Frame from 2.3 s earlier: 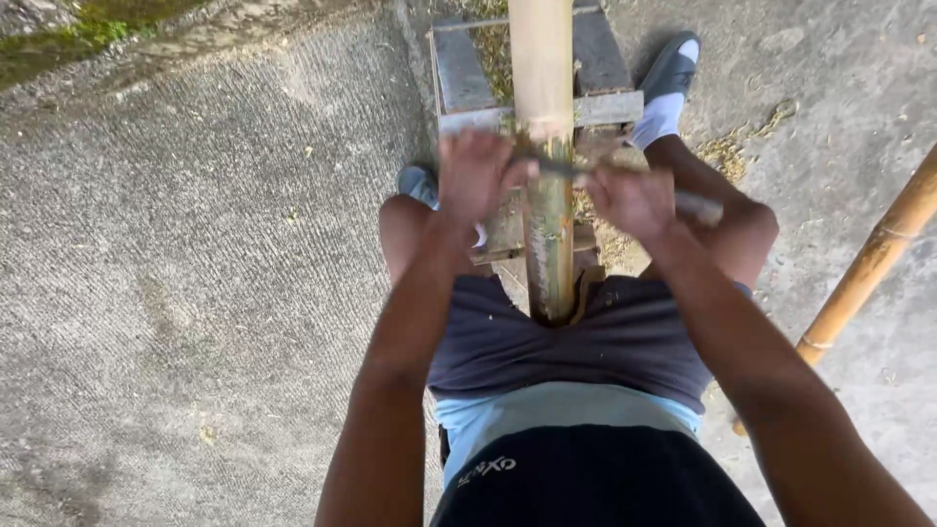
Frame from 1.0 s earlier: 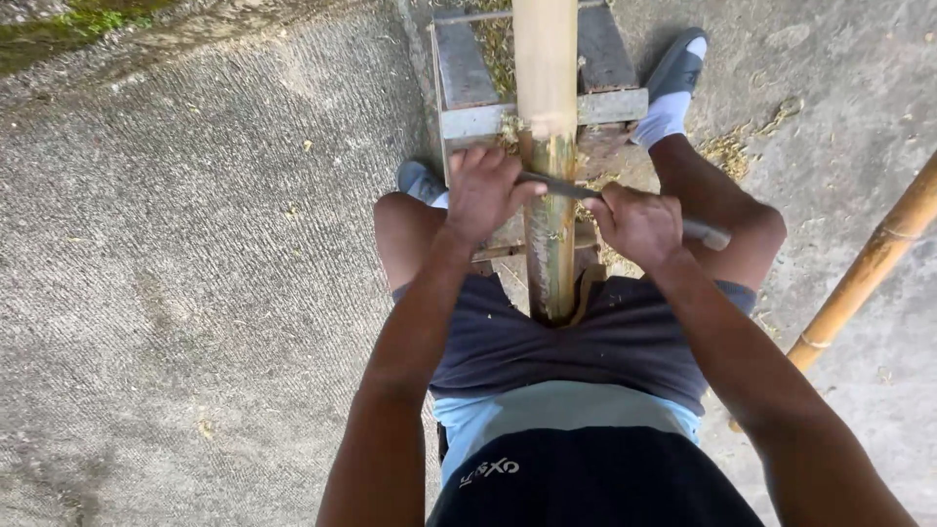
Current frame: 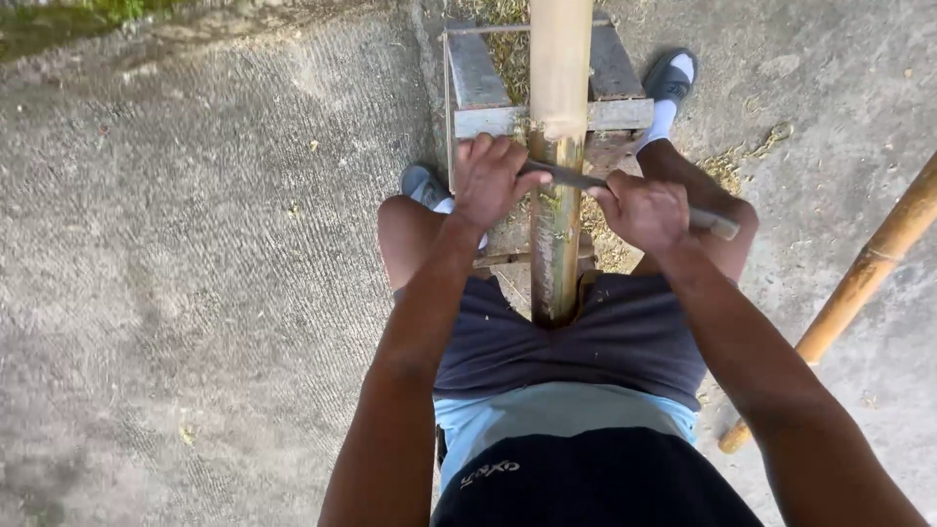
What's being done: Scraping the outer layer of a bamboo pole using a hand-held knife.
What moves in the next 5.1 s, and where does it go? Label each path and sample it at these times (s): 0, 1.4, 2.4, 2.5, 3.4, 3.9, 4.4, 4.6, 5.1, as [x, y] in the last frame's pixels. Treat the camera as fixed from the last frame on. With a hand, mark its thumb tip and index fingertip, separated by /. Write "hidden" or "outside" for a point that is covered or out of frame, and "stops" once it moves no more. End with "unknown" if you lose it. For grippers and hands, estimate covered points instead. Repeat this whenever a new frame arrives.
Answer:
long knife with dark handle: [596, 184] [599, 161] [590, 154] [589, 174] [599, 212] [597, 225] [606, 194] [609, 187] [612, 224]
left hand: [548, 182]/[519, 168] [551, 160]/[519, 148] [554, 151]/[518, 142] [555, 168]/[526, 143] [555, 211]/[523, 201] [553, 225]/[520, 215] [560, 193]/[528, 180] [558, 186]/[528, 170] [568, 222]/[537, 212]
right hand: [590, 186]/[613, 193] [597, 162]/[621, 179] [584, 155]/[611, 171] [585, 174]/[612, 185] [588, 214]/[618, 224] [586, 228]/[617, 239] [589, 198]/[624, 203] [595, 184]/[629, 189] [600, 227]/[634, 232]

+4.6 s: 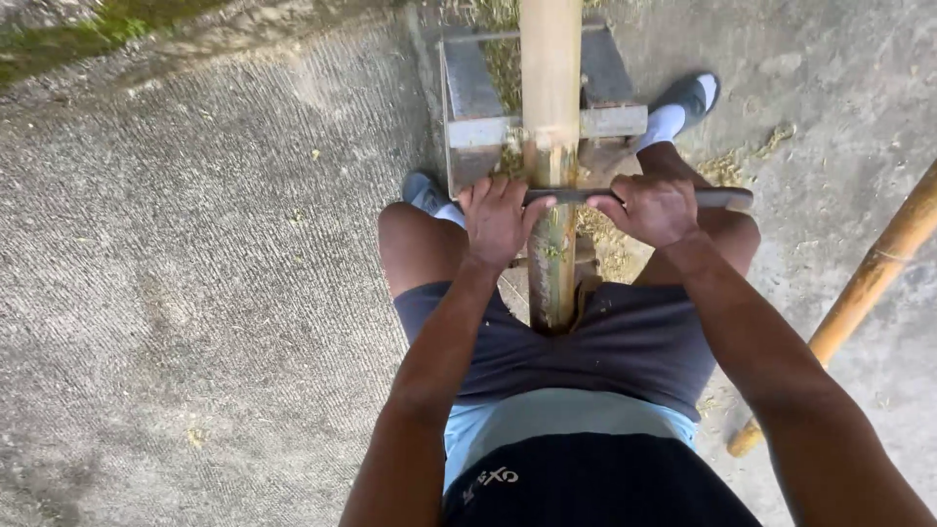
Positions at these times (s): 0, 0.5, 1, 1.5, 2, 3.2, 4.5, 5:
long knife with dark handle: [603, 196] [607, 233] [625, 98] [613, 77] [595, 118] [598, 143] [608, 181] [605, 142]
thick partly scraped bamboo pole: [550, 158] [550, 158] [551, 148] [545, 140] [553, 138] stops
left hand: [551, 196]/[522, 180] [562, 231]/[532, 221] [592, 262]/[521, 221] [570, 243]/[538, 209] [527, 155]/[508, 114] [538, 144]/[514, 124] [561, 170]/[539, 155] [547, 137]/[522, 121]
right hand: [589, 194]/[624, 197] [595, 236]/[630, 241] [621, 109]/[640, 123] [619, 79]/[633, 94] [571, 113]/[601, 124] [575, 151]/[609, 161] [595, 176]/[620, 190] [582, 142]/[609, 151]

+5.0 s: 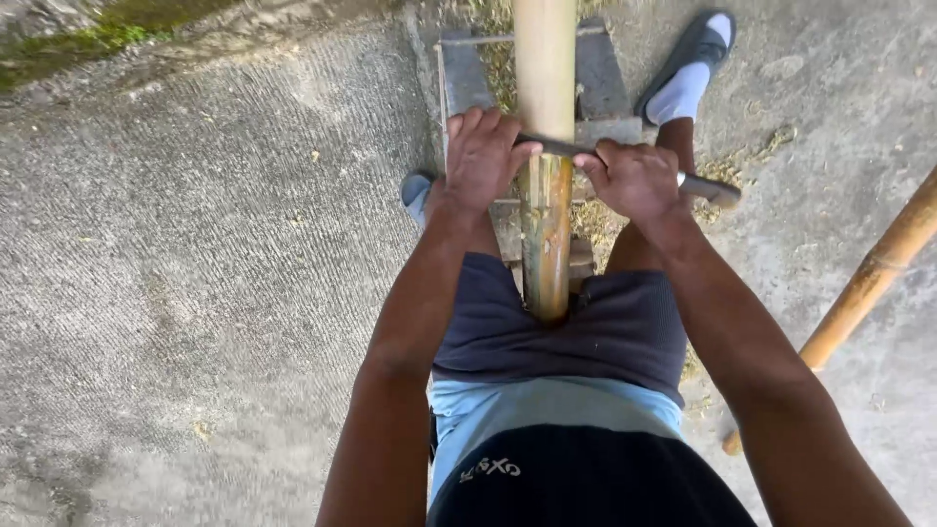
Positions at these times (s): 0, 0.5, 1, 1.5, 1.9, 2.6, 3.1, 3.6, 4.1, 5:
long knife with dark handle: [597, 157] [601, 197] [597, 248] [602, 168] [596, 207] [592, 135] [595, 179] [591, 162] [592, 176] [604, 188]
left hand: [540, 152]/[516, 135] [547, 188]/[526, 167] [544, 234]/[523, 227] [542, 151]/[526, 130] [541, 194]/[519, 181] [526, 121]/[506, 103] [527, 173]/[510, 156] [528, 155]/[514, 136] [536, 168]/[521, 153] [539, 179]/[519, 165]
right hand: [574, 157]/[602, 165] [581, 193]/[609, 202] [581, 251]/[606, 258] [581, 164]/[605, 174] [576, 206]/[602, 221] [568, 127]/[593, 132] [565, 177]/[594, 173] [561, 181]/[589, 192] [574, 177]/[597, 184] [579, 180]/[607, 184]

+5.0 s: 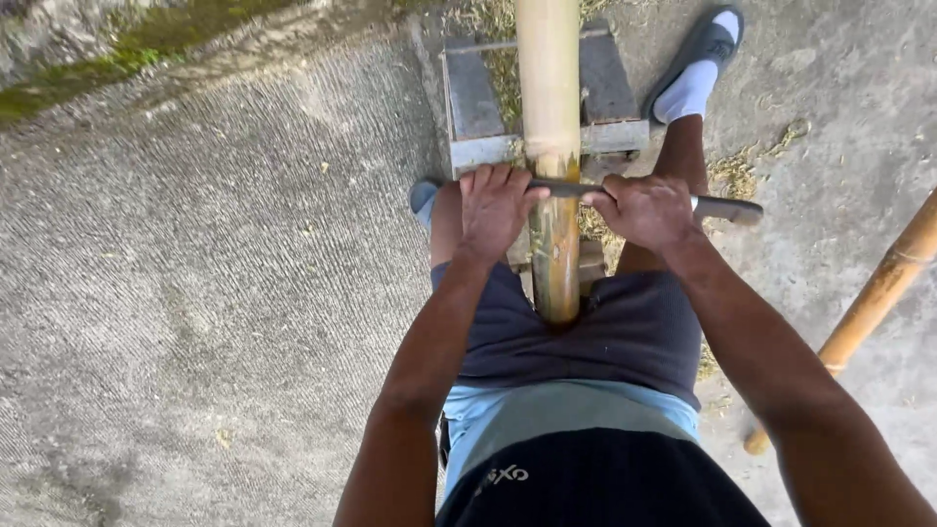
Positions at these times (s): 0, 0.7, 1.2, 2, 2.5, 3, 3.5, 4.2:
long knife with dark handle: [611, 195] [613, 234] [604, 155] [601, 168] [608, 175] [613, 228] [608, 151] [611, 249]
left hand: [545, 188]/[525, 174] [544, 229]/[524, 217] [524, 157]/[507, 143] [527, 161]/[511, 151] [532, 169]/[515, 154] [533, 224]/[517, 217] [547, 153]/[530, 146] [550, 252]/[533, 243]
right hand: [585, 188]/[613, 191] [585, 235]/[606, 234] [564, 161]/[597, 161] [564, 169]/[596, 171] [573, 177]/[602, 180] [572, 228]/[600, 231] [592, 152]/[609, 156] [581, 256]/[610, 258]

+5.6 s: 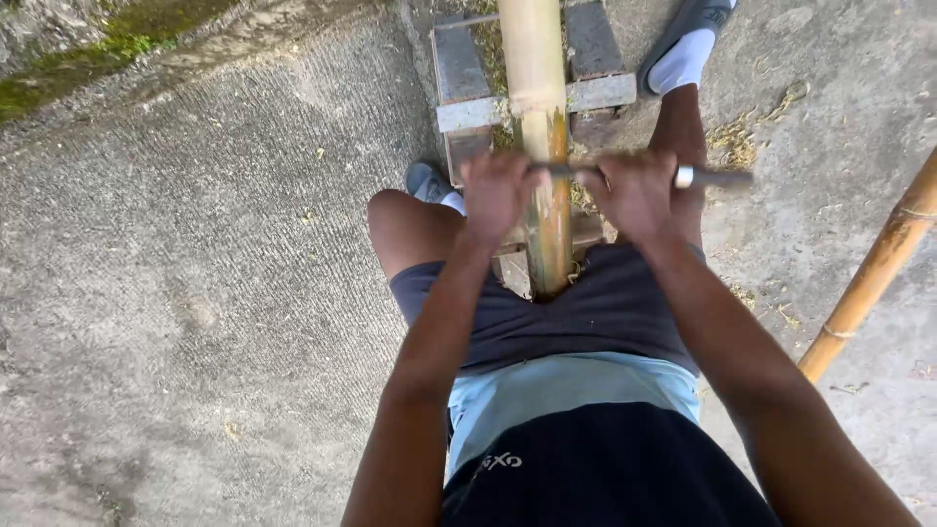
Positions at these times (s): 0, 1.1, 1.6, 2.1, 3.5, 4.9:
long knife with dark handle: [606, 174] [588, 105] [602, 188] [592, 152] [593, 144] [581, 36]
left hand: [548, 177]/[524, 179] [540, 111]/[516, 101] [558, 190]/[537, 181] [545, 150]/[523, 141] [536, 149]/[514, 142] [530, 28]/[506, 6]
right hand: [576, 180]/[603, 185] [565, 114]/[592, 115] [583, 192]/[607, 198] [571, 153]/[593, 150] [565, 153]/[596, 154] [566, 41]/[591, 37]

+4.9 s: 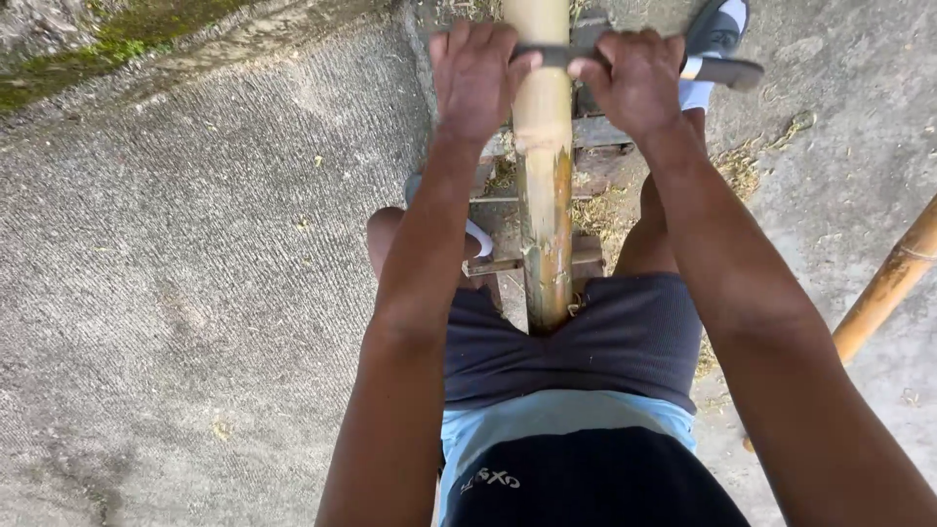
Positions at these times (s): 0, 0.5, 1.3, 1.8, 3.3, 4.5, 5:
long knife with dark handle: [594, 60] [594, 255] [593, 203] [599, 93] [600, 112] [600, 258] [634, 46]
left hand: [540, 52]/[515, 27] [547, 256]/[523, 251] [548, 213]/[525, 199] [545, 93]/[517, 85] [532, 117]/[505, 106] [559, 261]/[540, 239] [581, 236]/[548, 207]
right hand: [578, 62]/[604, 58] [575, 258]/[598, 257] [577, 211]/[606, 219] [578, 98]/[610, 106] [567, 119]/[601, 119] [587, 260]/[605, 257] [615, 45]/[645, 59]

